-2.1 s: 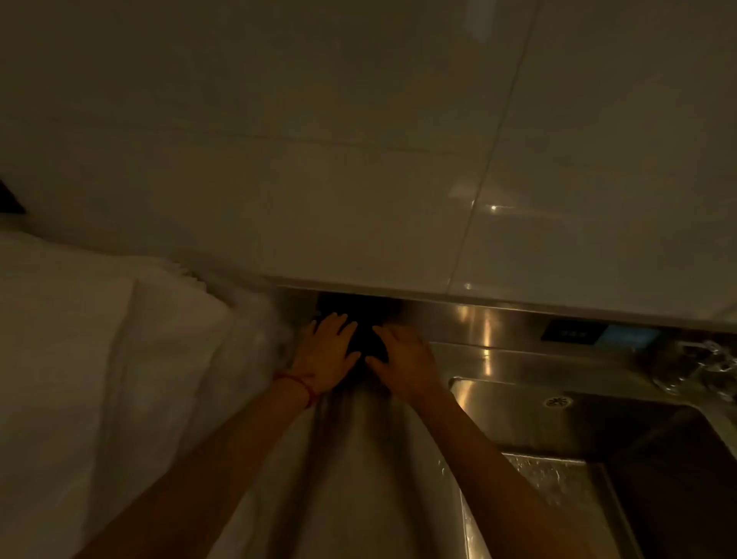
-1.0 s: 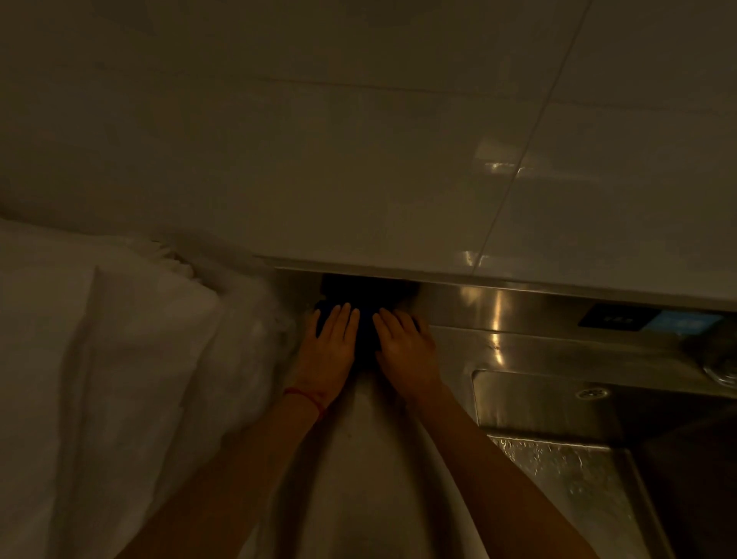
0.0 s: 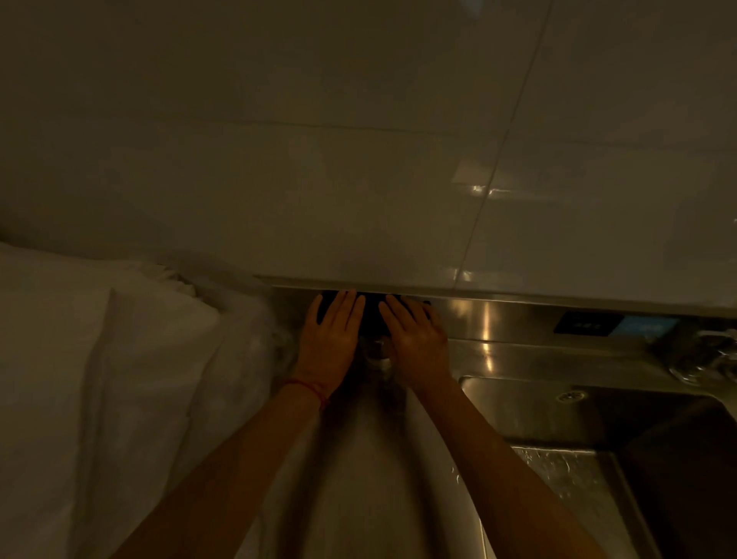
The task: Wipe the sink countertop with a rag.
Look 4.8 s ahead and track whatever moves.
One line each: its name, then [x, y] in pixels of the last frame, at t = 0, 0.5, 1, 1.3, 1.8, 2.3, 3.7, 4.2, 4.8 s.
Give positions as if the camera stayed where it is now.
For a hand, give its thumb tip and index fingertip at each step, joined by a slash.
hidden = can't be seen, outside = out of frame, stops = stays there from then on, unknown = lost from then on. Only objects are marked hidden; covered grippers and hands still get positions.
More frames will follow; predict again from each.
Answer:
blue rag: [372, 316] [401, 327] [462, 365] [549, 408] outside outside outside outside outside
left hand: [342, 344]/[350, 305] [374, 339]/[384, 314] [434, 365]/[452, 336] [508, 416]/[543, 378] outside outside outside outside outside
right hand: [391, 325]/[387, 303] [422, 345]/[421, 317] [480, 389]/[488, 358] [571, 431]/[587, 404] outside outside outside outside outside

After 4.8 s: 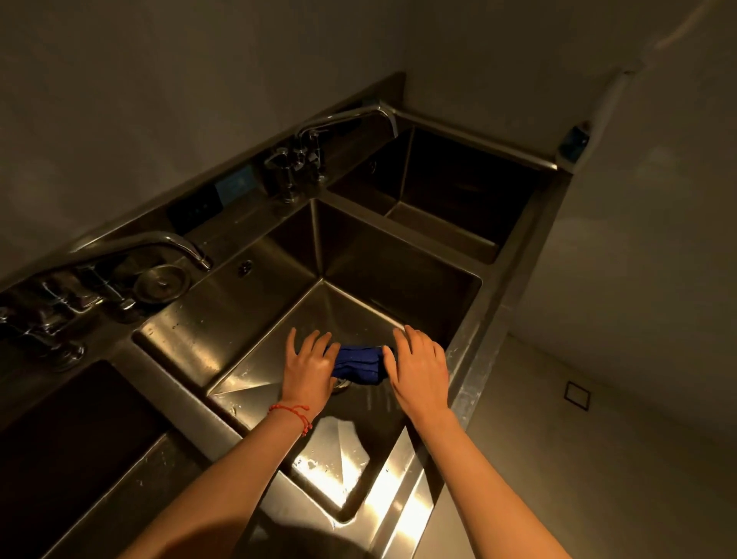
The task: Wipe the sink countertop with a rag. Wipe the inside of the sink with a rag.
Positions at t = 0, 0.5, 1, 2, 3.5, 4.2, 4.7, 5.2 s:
blue rag: [351, 364] [348, 370] [339, 380] [327, 403] [318, 402] [296, 400] [293, 396] [284, 401]
left hand: [321, 416]/[327, 367] [338, 378]/[340, 348] [329, 378]/[330, 362] [323, 403]/[320, 384] [327, 412]/[310, 392] [308, 412]/[287, 388] [303, 413]/[283, 382] [299, 411]/[274, 396]

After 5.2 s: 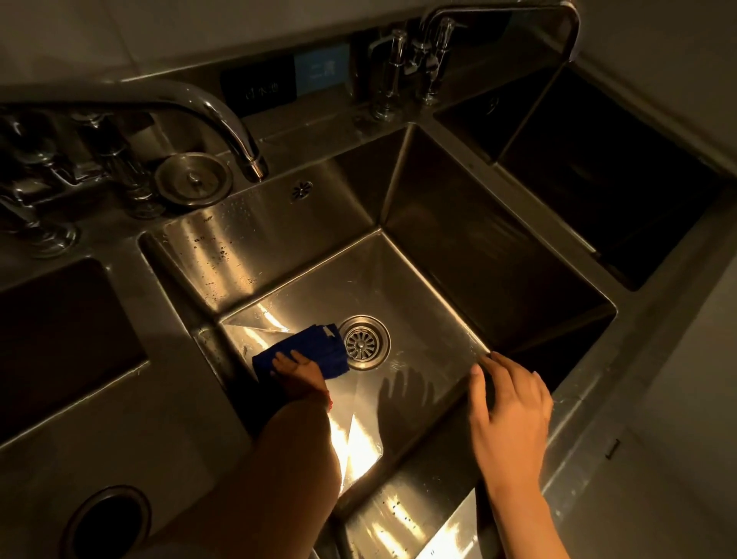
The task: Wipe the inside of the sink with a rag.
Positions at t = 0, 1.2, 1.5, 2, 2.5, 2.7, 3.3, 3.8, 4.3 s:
blue rag: [302, 358] [288, 327] [289, 322] [294, 321] [295, 319] [303, 315] stops
left hand: [315, 376]/[292, 349] [294, 344]/[281, 310] [289, 338]/[286, 302] [290, 341]/[299, 301] [299, 341]/[316, 308] [305, 335]/[325, 303] [305, 342]/[328, 311] [306, 341]/[329, 317] [308, 346]/[329, 318]

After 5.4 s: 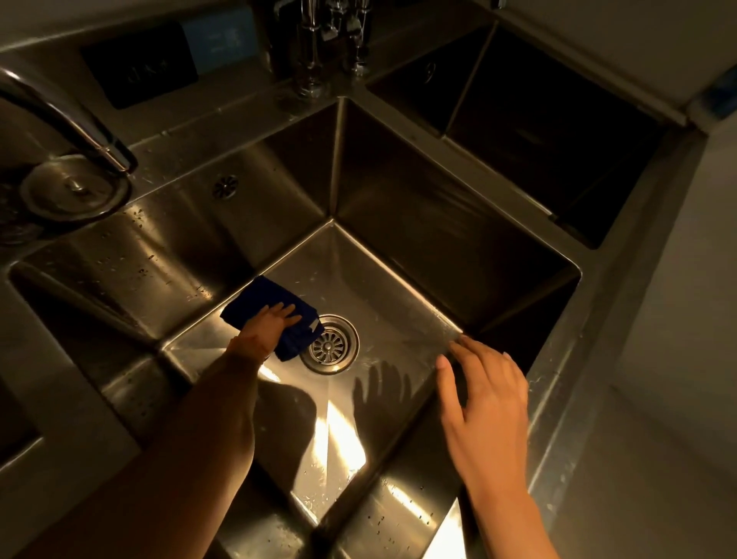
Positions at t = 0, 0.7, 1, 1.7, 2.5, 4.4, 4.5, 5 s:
blue rag: [272, 317] [280, 304] [282, 304] [284, 303] [294, 301] [311, 300] [312, 300] [326, 293]
left hand: [275, 344]/[297, 311] [318, 319]/[300, 296] [306, 330]/[301, 295] [310, 317]/[289, 291] [304, 315]/[290, 290] [313, 309]/[312, 279] [314, 312]/[314, 284] [328, 302]/[330, 276]
right hand: [442, 357]/[446, 344] [444, 357]/[447, 344] [444, 356]/[446, 344] [443, 358]/[445, 346] [442, 358]/[444, 343] [469, 336]/[470, 325] [473, 331]/[474, 321] [469, 327]/[469, 321]

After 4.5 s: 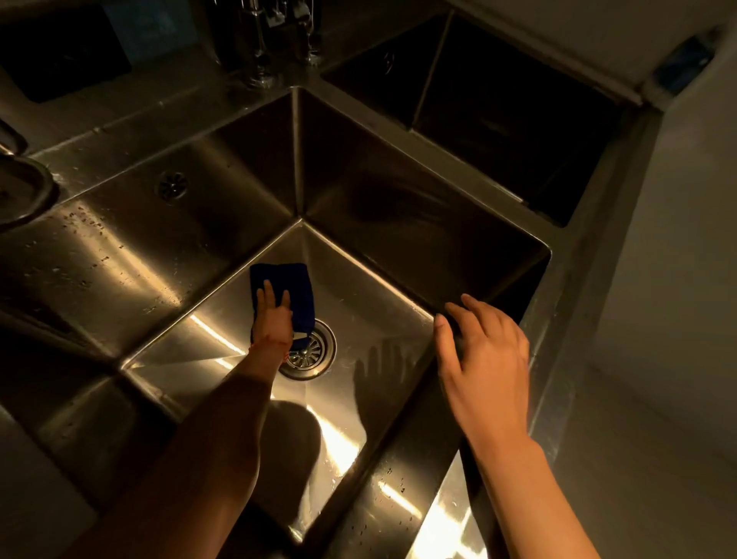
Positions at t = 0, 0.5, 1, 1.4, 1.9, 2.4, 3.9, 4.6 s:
blue rag: [283, 303] [298, 295] [298, 296] [289, 296] [301, 297] [298, 299] [278, 298] [286, 300]
left hand: [286, 316]/[285, 286] [301, 304]/[302, 276] [289, 309]/[292, 272] [287, 308]/[284, 273] [296, 310]/[297, 275] [297, 315]/[299, 279] [309, 309]/[288, 280] [303, 316]/[310, 285]

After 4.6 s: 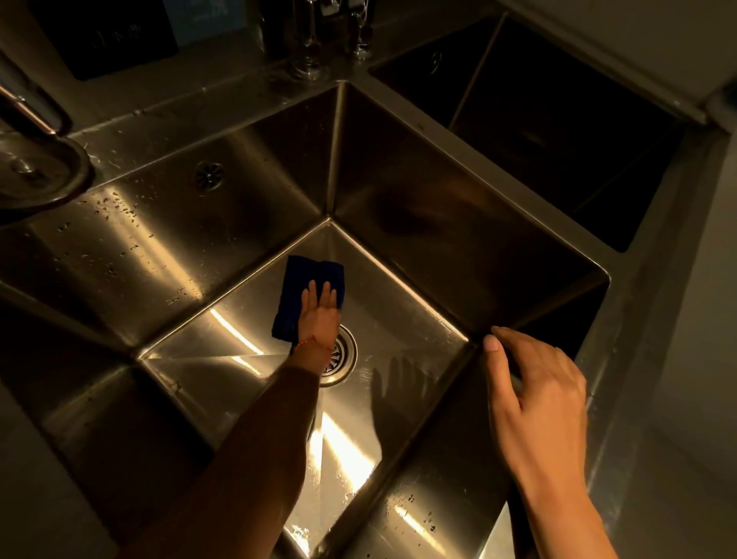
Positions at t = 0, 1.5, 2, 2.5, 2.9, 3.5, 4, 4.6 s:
blue rag: [309, 301] [336, 304] [337, 304] [351, 313] [353, 307] [350, 303] [375, 324] [368, 317]
left hand: [324, 319]/[333, 288] [343, 304]/[327, 276] [341, 314]/[333, 283] [343, 335]/[349, 288] [347, 333]/[352, 286] [345, 320]/[348, 280] [360, 329]/[377, 296] [357, 332]/[372, 295]

